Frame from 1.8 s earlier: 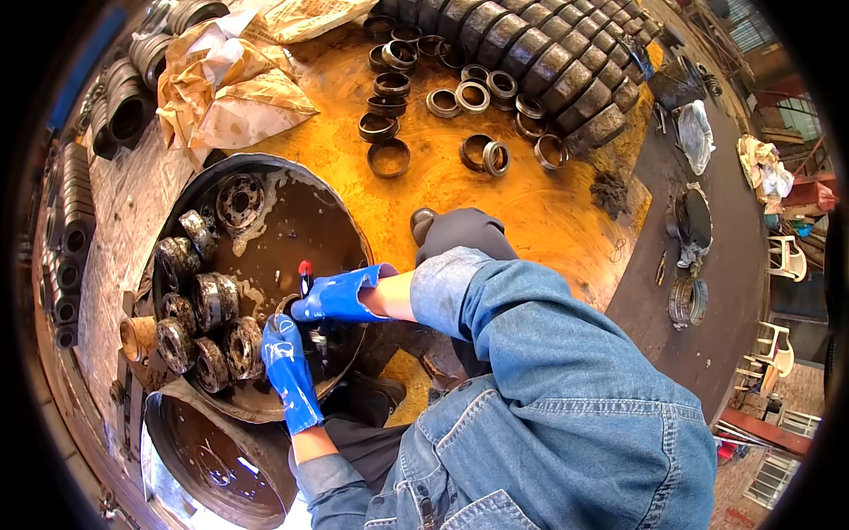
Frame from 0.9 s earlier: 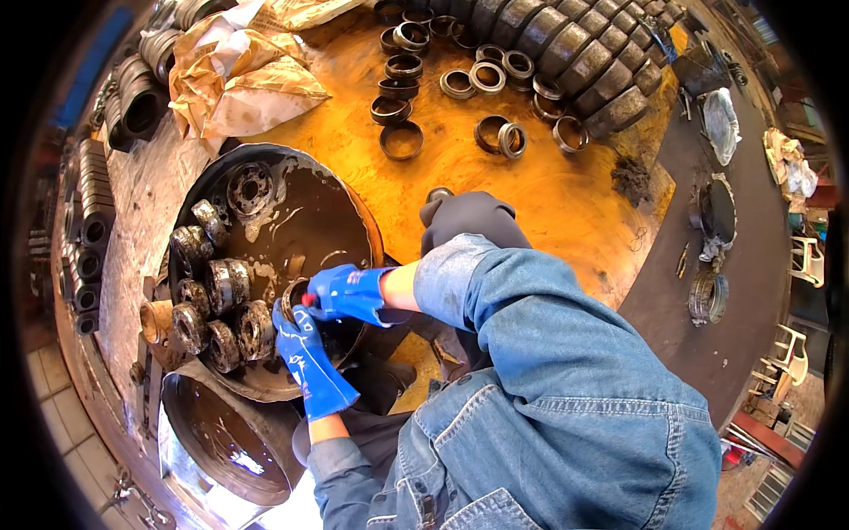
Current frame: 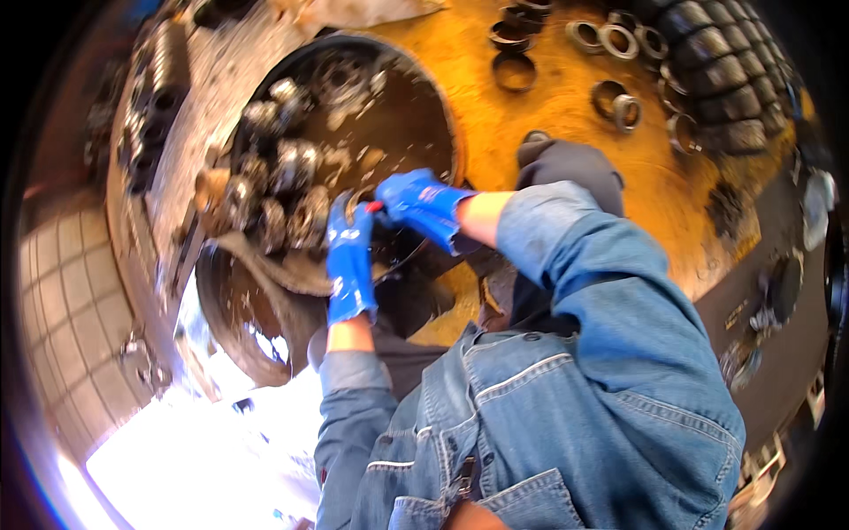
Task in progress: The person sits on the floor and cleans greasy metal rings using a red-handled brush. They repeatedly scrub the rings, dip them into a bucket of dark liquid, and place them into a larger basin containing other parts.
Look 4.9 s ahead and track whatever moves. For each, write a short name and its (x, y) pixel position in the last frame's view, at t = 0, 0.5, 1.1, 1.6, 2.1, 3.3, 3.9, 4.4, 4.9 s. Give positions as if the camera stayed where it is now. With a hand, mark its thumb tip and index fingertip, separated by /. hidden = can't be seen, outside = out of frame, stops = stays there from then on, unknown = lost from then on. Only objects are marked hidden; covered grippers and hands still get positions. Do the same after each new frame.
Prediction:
red-tipped cleaning brush: (382, 212) (393, 174) (391, 179) (370, 227) (376, 185) (361, 224) (389, 185) (389, 178) (388, 187)
left hand: (365, 206)/(351, 194) (364, 183)/(349, 175) (368, 195)/(359, 183) (358, 201)/(349, 194) (359, 207)/(338, 210) (358, 202)/(353, 202) (363, 205)/(344, 205) (362, 196)/(361, 190) (368, 199)/(368, 193)
right hand: (379, 218)/(389, 207) (381, 181)/(376, 200) (377, 197)/(380, 208) (383, 226)/(380, 216) (378, 203)/(385, 202) (377, 229)/(373, 217) (379, 192)/(394, 197) (383, 180)/(394, 174) (391, 202)/(398, 194)

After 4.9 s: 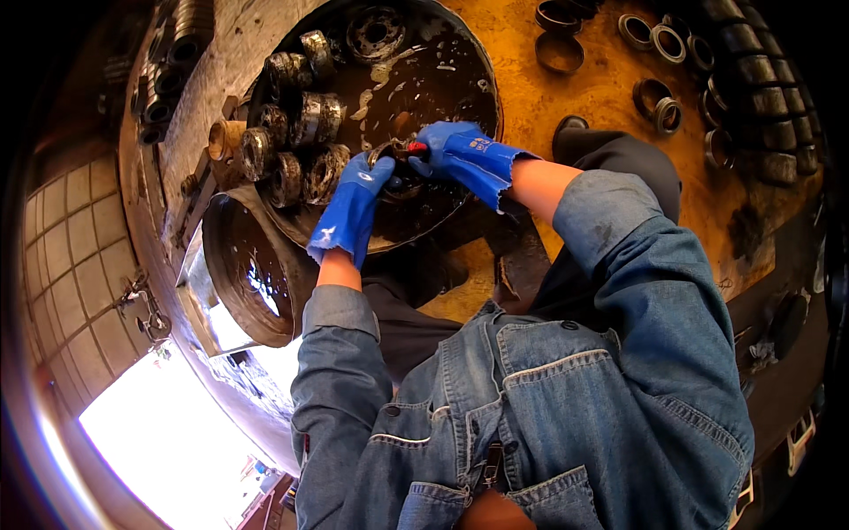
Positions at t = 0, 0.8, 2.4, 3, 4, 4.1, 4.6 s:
red-tipped cleaning brush: (418, 150) (423, 126) (438, 124) (427, 98) (417, 120) (427, 119) (412, 122)
greasy metal bearing ring: (395, 163) (396, 152) (414, 158) (413, 162) (412, 150) (409, 152) (397, 163)
left hand: (394, 159)/(394, 153) (396, 168)/(392, 156) (408, 177)/(397, 168) (410, 180)/(402, 168) (410, 153)/(403, 145) (414, 162)/(403, 150) (407, 175)/(396, 160)
right hand: (420, 165)/(427, 158) (419, 144)/(433, 145) (432, 125)/(446, 119) (418, 96)/(440, 94) (420, 125)/(427, 118) (431, 126)/(442, 115) (390, 135)/(416, 134)

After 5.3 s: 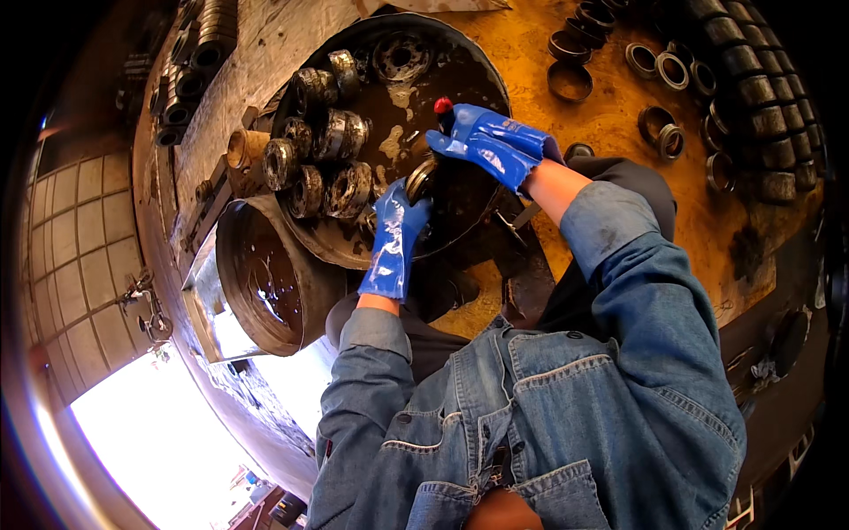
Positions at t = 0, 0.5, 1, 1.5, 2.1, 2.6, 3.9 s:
red-tipped cleaning brush: (444, 125) (442, 135) (440, 124) (445, 129) (408, 155) (412, 156) (447, 115)
greasy metal bearing ring: (422, 179) (430, 175) (430, 177) (424, 176) (411, 194) (414, 195) (428, 174)
left hand: (427, 196)/(413, 179) (427, 192)/(415, 175) (439, 196)/(430, 185) (427, 191)/(416, 182) stops
right hand: (430, 140)/(450, 135) (441, 139)/(452, 130) (433, 136)/(453, 132) (440, 136)/(451, 132) (394, 167)/(413, 159) (403, 163)/(410, 159) (427, 132)/(443, 131)

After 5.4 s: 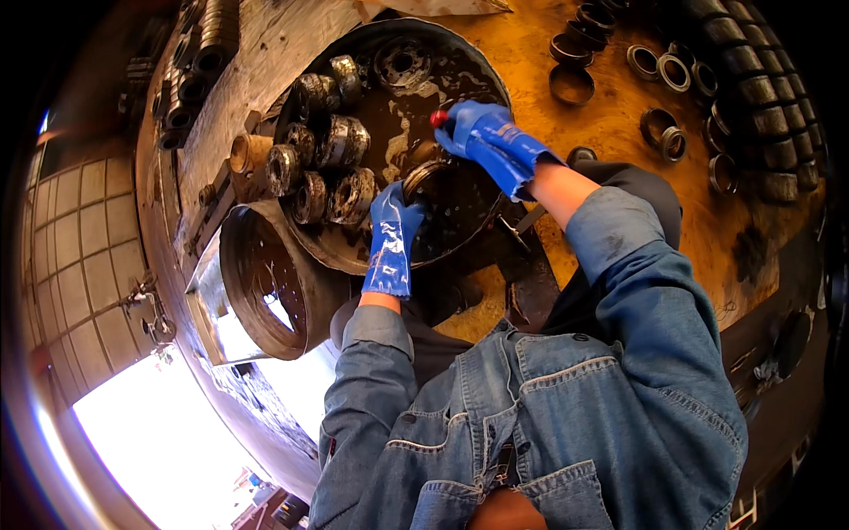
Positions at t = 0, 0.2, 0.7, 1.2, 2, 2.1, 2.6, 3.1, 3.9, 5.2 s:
red-tipped cleaning brush: (446, 126) (405, 150) (374, 174) (440, 144) (453, 121) (430, 135) (453, 127) (449, 122) (443, 133) (410, 145)
greasy metal bearing ring: (424, 182) (407, 195) (385, 215) (430, 180) (433, 176) (422, 183) (428, 178) (424, 176) (421, 180) (405, 194)
left hand: (426, 194)/(419, 183) (424, 200)/(416, 186) (413, 202)/(409, 192) (435, 179)/(420, 167) (431, 199)/(417, 182) (421, 194)/(411, 182) (428, 193)/(417, 174) (418, 191)/(407, 183) (426, 194)/(409, 183) (418, 191)/(408, 184)
right hand: (438, 139)/(452, 133) (393, 165)/(413, 157) (389, 176)/(407, 164) (443, 152)/(449, 146) (435, 130)/(454, 129) (409, 143)/(430, 144) (438, 139)/(456, 134) (434, 129)/(448, 126) (433, 145)/(447, 143) (404, 153)/(413, 151)

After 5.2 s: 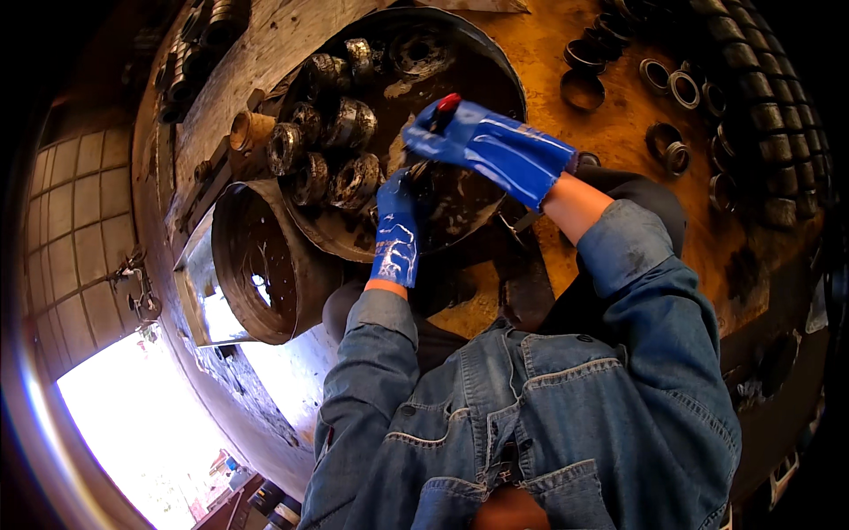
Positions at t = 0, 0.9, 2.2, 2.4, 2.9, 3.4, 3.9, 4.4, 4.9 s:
red-tipped cleaning brush: (432, 130) (469, 107) (467, 128) (478, 98) (471, 110) (475, 124) (467, 132) (472, 118) (457, 127)
greasy metal bearing ring: (418, 179) (435, 165) (455, 155) (439, 160) (440, 166) (443, 166) (432, 171) (442, 168) (433, 170)
left hand: (432, 177)/(422, 169) (445, 174)/(435, 161) (451, 160)/(445, 151) (441, 175)/(431, 163) (435, 184)/(426, 167) (424, 168)/(420, 143) (444, 188)/(446, 177) (441, 187)/(443, 176) (432, 179)/(434, 170)
right hand: (426, 136)/(434, 136) (457, 114)/(473, 115) (469, 132)/(482, 121) (455, 112)/(470, 107) (448, 120)/(470, 121) (458, 136)/(473, 138) (459, 148)/(467, 155) (464, 123)/(478, 126) (441, 140)/(454, 133)

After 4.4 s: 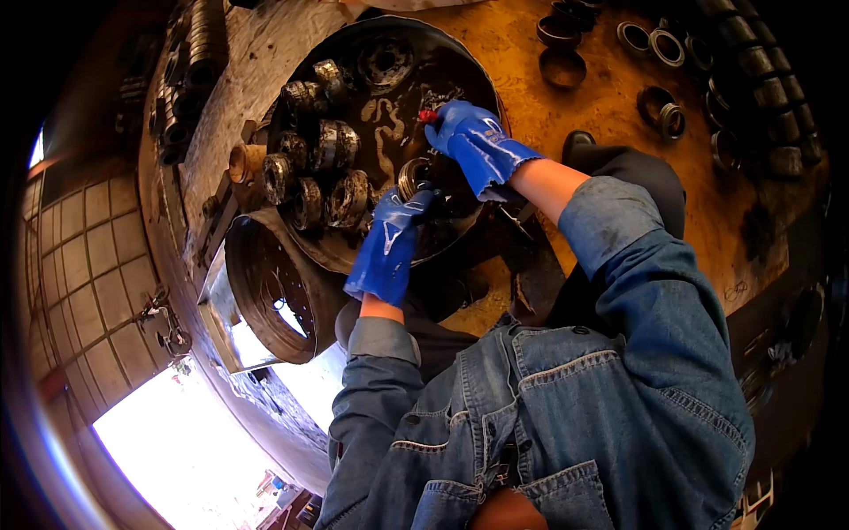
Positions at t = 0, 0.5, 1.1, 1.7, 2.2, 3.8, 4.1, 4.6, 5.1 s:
red-tipped cleaning brush: (434, 123) (422, 135) (449, 133) (448, 210) (435, 153) (443, 162) (439, 184) (452, 118) (461, 102)
greasy metal bearing ring: (418, 179) (411, 182) (417, 183) (427, 185) (427, 178) (427, 177) (429, 179) (431, 162) (433, 187)
left hand: (421, 199)/(421, 186) (411, 192)/(412, 181) (412, 195)/(413, 184) (412, 199)/(412, 188) (414, 201)/(413, 188) (421, 191)/(420, 180) (423, 188)/(422, 177) (442, 164)/(440, 157) (428, 172)/(447, 171)
right hand: (425, 130)/(443, 129) (409, 152)/(421, 141) (430, 144)/(457, 139) (435, 222)/(440, 215) (436, 161)/(450, 174) (426, 159)/(426, 168) (436, 189)/(447, 175) (442, 126)/(456, 120) (436, 132)/(448, 134)

